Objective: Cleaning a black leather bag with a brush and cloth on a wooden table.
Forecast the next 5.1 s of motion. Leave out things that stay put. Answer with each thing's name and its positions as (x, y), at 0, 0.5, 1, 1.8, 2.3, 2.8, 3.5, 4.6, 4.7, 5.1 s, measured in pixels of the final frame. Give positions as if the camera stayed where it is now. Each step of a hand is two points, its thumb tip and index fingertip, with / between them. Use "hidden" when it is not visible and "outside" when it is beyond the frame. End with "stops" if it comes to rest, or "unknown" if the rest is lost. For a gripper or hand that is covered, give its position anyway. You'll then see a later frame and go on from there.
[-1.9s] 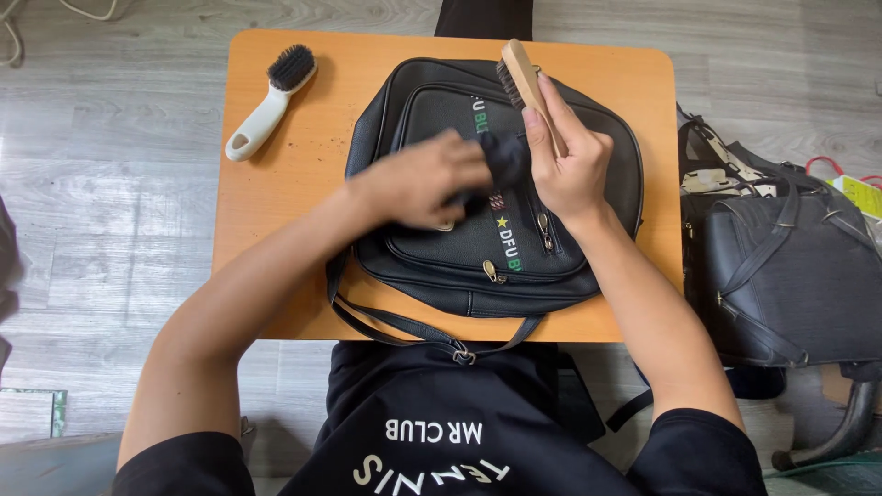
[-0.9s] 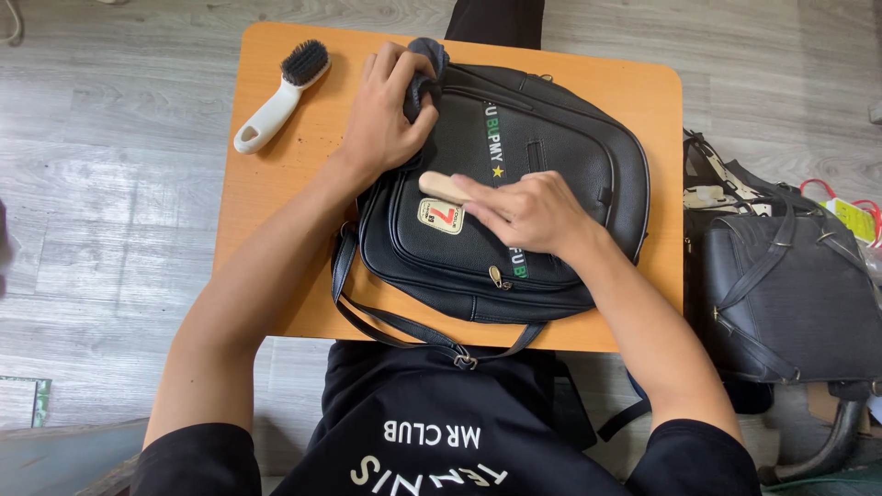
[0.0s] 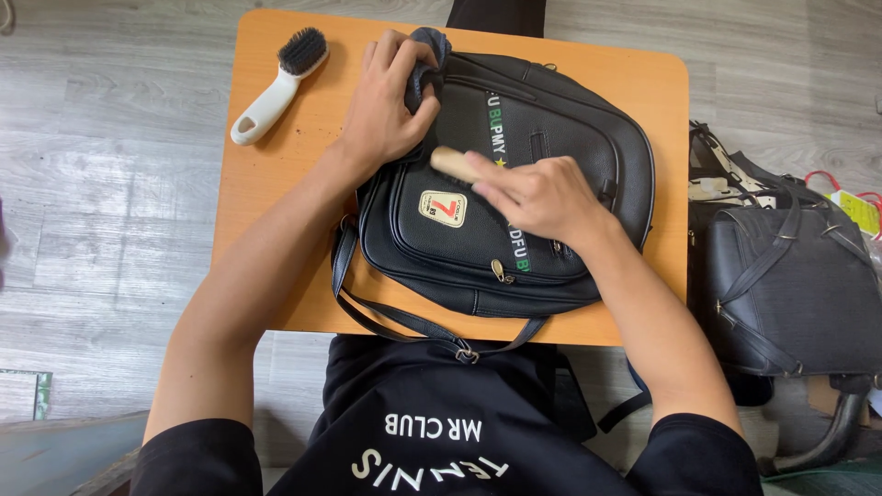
small wooden brush: (462, 167) (473, 150) (487, 133) (459, 177) (459, 174) (471, 158) (454, 185) (458, 176) (481, 141) (455, 184)
right hand: (479, 189)/(464, 158) (489, 177)/(476, 141) (505, 160)/(491, 119) (479, 195)/(462, 165) (480, 194)/(464, 162) (488, 180)/(475, 145) (477, 203)/(458, 175) (478, 194)/(461, 165) (496, 162)/(482, 128) (476, 203)/(458, 174)

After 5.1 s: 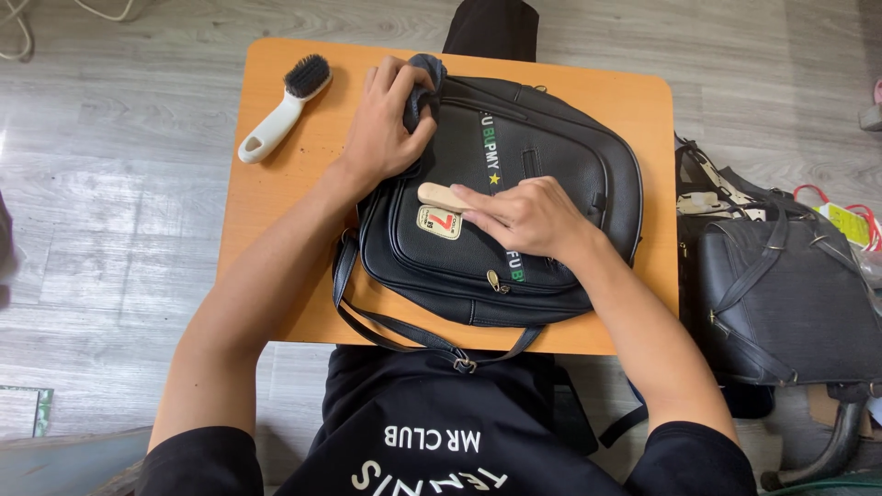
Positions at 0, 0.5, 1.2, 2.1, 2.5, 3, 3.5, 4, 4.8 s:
small wooden brush: (451, 198) (451, 199) (452, 194) (478, 153) (481, 153) (463, 176) (458, 183) (452, 194) (487, 145)
right hand: (471, 216)/(453, 188) (471, 216)/(453, 187) (473, 210)/(456, 183) (495, 178)/(483, 143) (496, 174)/(482, 140) (478, 195)/(462, 168) (474, 203)/(458, 173) (473, 210)/(455, 185) (501, 167)/(493, 138)

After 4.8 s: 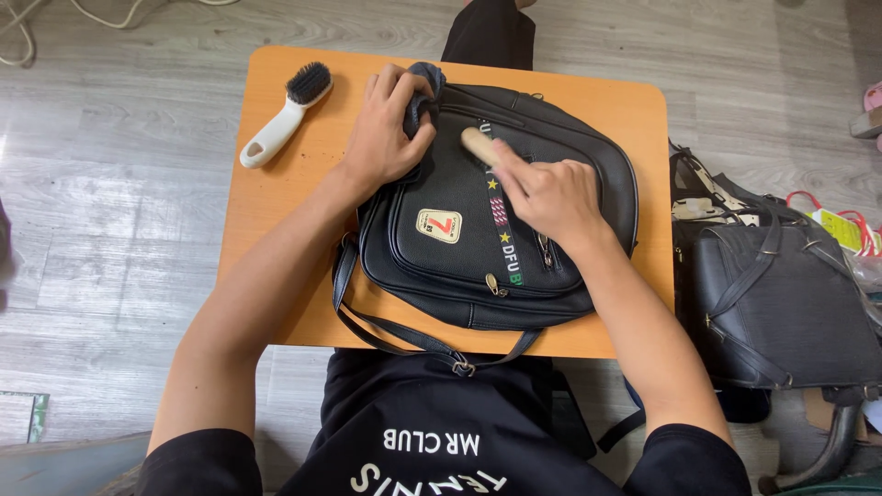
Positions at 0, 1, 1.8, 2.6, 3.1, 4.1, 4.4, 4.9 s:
small wooden brush: (487, 150) (457, 190) (488, 151) (451, 202) (458, 189) (488, 145) (458, 197) (523, 124)
dark grey cloth: (420, 105) (421, 105) (421, 105) (422, 104) (422, 105) (421, 104) (422, 104) (486, 197)
left hand: (425, 119)/(429, 97) (425, 119)/(429, 97) (425, 118)/(429, 96) (426, 115)/(430, 95) (426, 119)/(430, 96) (425, 120)/(429, 98) (426, 118)/(430, 96) (463, 232)/(473, 220)
right hand: (500, 172)/(493, 143) (474, 207)/(457, 182) (501, 173)/(493, 145) (471, 219)/(453, 192) (474, 209)/(460, 182) (504, 172)/(494, 143) (480, 210)/(461, 190) (531, 145)/(538, 108)

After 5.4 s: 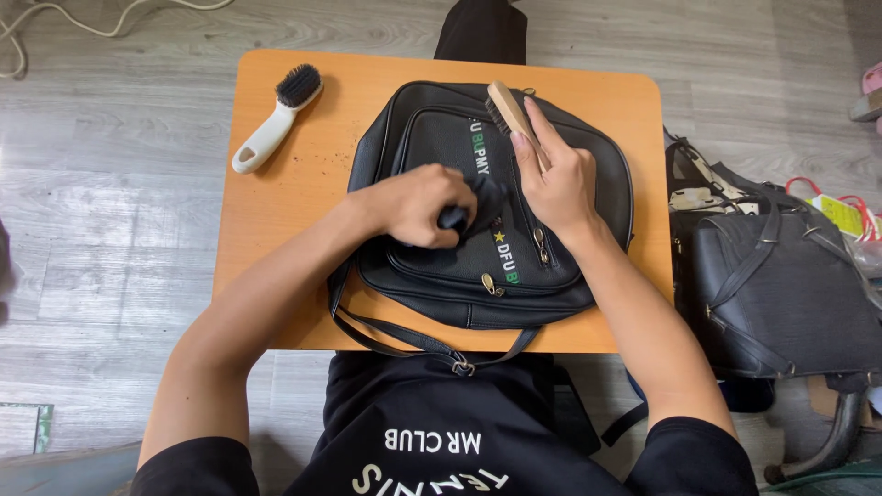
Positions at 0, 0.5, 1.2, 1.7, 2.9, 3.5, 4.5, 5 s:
small wooden brush: (514, 121) (456, 169) (434, 164) (459, 131) (452, 138) (455, 137) (433, 181) (432, 183)
dark grey cloth: (474, 204) (405, 112) (391, 112) (395, 110) stops
left hand: (458, 237)/(466, 225) (401, 106)/(399, 87) (380, 97)/(378, 82) (386, 96)/(385, 83) (387, 97)/(386, 84) stops
right hand: (525, 139)/(525, 105) (473, 189)/(456, 161) (451, 180)/(436, 151) (483, 158)/(456, 126) (471, 162)/(448, 130) (472, 157)/(454, 131) (452, 197)/(428, 179) (449, 197)/(425, 178)

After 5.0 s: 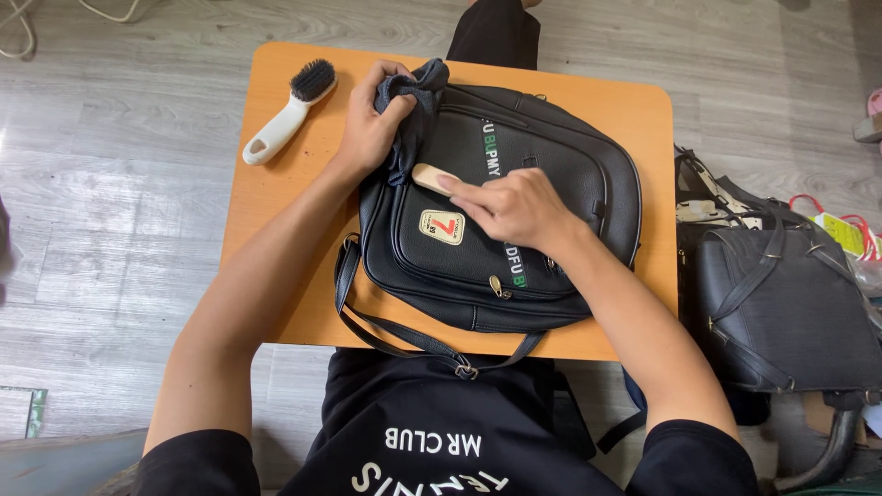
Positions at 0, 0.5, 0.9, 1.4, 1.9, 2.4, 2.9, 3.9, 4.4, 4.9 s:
small wooden brush: (445, 183) (445, 181) (443, 187) (446, 181) (453, 168) (470, 143) (497, 115) (528, 110) (478, 110) (504, 170)
dark grey cloth: (415, 110) (414, 112) (414, 111) (414, 111) (414, 111) (429, 110) (444, 119) (450, 133) (430, 141) (443, 139)
left hand: (409, 99)/(408, 84) (409, 99)/(408, 84) (409, 98)/(408, 84) (410, 97)/(409, 84) (408, 98)/(409, 84) (429, 134)/(438, 112) (448, 150)/(448, 116) (456, 162)/(456, 141) (440, 171)/(429, 153) (445, 165)/(440, 144)
right hand: (461, 198)/(438, 178) (462, 197)/(439, 178) (463, 201)/(440, 183) (465, 197)/(442, 175) (466, 186)/(450, 173) (488, 169)/(476, 145) (513, 145)/(509, 115) (532, 123)/(530, 118) (487, 123)/(487, 122) (519, 189)/(494, 159)

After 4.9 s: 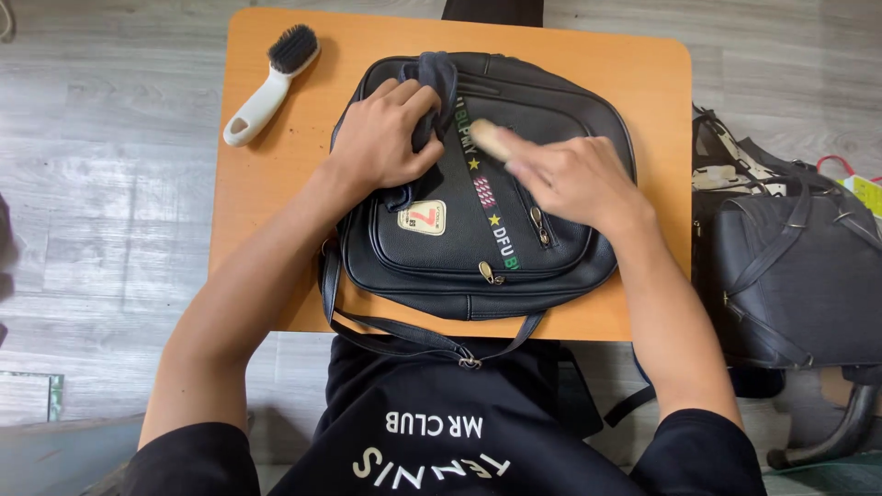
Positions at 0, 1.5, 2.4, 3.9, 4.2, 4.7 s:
small wooden brush: (499, 142) (491, 164) (486, 162) (506, 133) (496, 146) (498, 139)
left hand: (435, 139)/(428, 116) (434, 137)/(435, 115) (436, 138)/(430, 121) (432, 153)/(433, 133) stops
right hand: (517, 162)/(488, 130) (505, 174)/(491, 158) (500, 173)/(493, 165) (523, 152)/(503, 126) (509, 164)/(489, 144) (511, 157)/(498, 135)

